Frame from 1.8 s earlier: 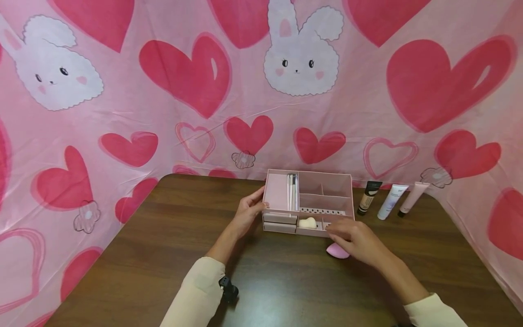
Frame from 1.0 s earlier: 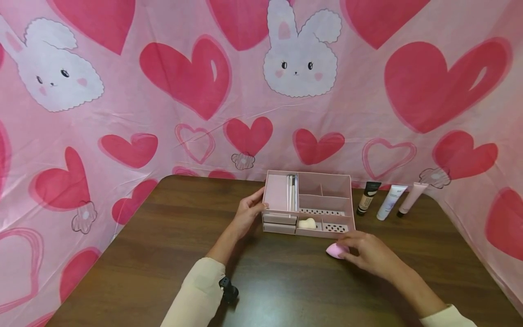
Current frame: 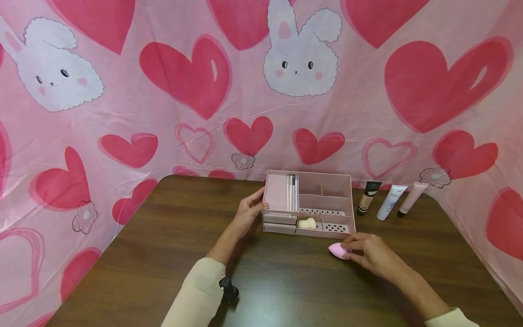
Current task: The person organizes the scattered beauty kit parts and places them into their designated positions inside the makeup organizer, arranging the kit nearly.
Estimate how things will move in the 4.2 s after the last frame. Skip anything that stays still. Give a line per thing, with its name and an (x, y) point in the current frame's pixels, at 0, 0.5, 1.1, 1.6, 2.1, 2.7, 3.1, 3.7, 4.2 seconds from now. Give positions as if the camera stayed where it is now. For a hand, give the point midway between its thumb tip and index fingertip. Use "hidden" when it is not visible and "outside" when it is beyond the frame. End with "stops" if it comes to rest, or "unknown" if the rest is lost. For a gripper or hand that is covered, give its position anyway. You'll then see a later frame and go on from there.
pink makeup sponge: (339, 251) (338, 250) (336, 243) (335, 230) (335, 222) stops
right hand: (344, 255) (343, 254) (341, 247) (340, 235) (340, 226) (338, 226) stops

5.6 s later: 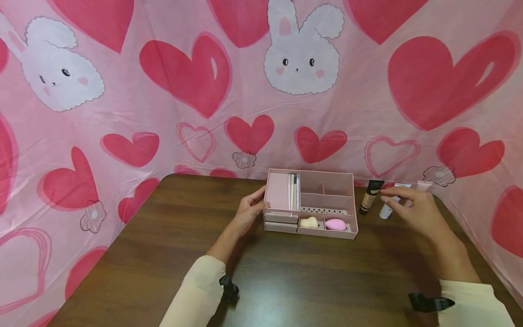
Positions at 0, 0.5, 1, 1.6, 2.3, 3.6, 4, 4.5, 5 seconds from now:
pink tube with black cap: (421, 188) (421, 188) (421, 188) (413, 197) (413, 196) (424, 197) (415, 198) (393, 196) (375, 192)
right hand: (385, 197) (428, 182) (438, 178) (427, 185) (428, 181) (437, 178) (426, 175) (401, 171) (384, 167)

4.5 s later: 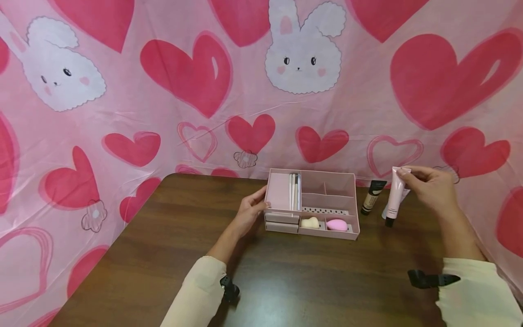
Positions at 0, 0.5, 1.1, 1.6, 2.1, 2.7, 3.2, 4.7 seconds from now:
pink tube with black cap: (395, 195) (379, 191) (346, 182) (329, 176) (315, 176) (307, 182) stops
right hand: (404, 171) (387, 167) (350, 163) (335, 158) (322, 162) (310, 171) (310, 175) (328, 172)

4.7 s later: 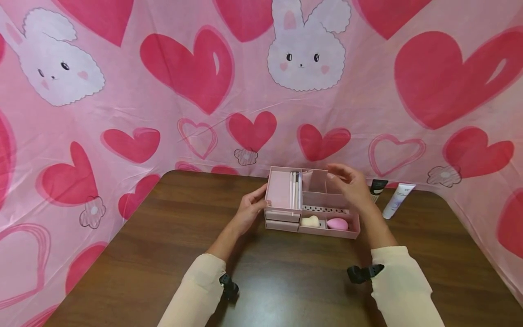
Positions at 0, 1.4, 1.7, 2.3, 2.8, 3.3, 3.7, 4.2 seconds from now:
white and lavender tube: (397, 200) (397, 200) (397, 200) (396, 201) (395, 201) (397, 197) (402, 186) (398, 181)
right hand: (329, 171) (420, 172) (421, 177) (409, 184) (410, 182) (414, 178) (419, 166) (417, 159)

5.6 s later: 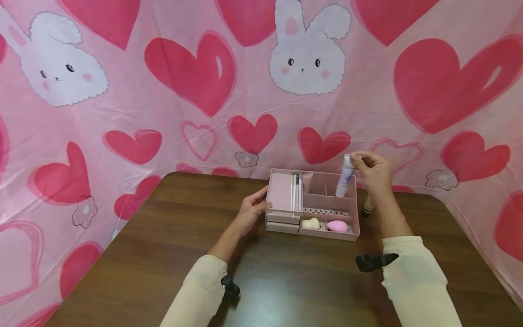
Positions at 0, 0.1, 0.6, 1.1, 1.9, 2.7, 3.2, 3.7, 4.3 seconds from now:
white and lavender tube: (345, 176) (343, 177) (331, 177) (325, 180) (323, 185) stops
right hand: (353, 153) (350, 154) (340, 157) (332, 163) (326, 173) (331, 172) (339, 176) (363, 176) (386, 179)

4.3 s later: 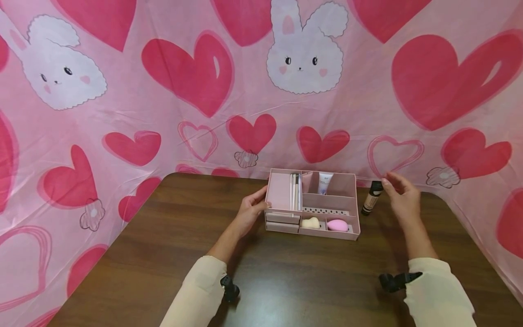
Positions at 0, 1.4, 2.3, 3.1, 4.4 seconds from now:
black and beige foundation tube: (372, 198) (370, 198) (377, 185) (361, 175) (342, 185)
right hand: (386, 177) (379, 184) (390, 170) (374, 160) (349, 176)

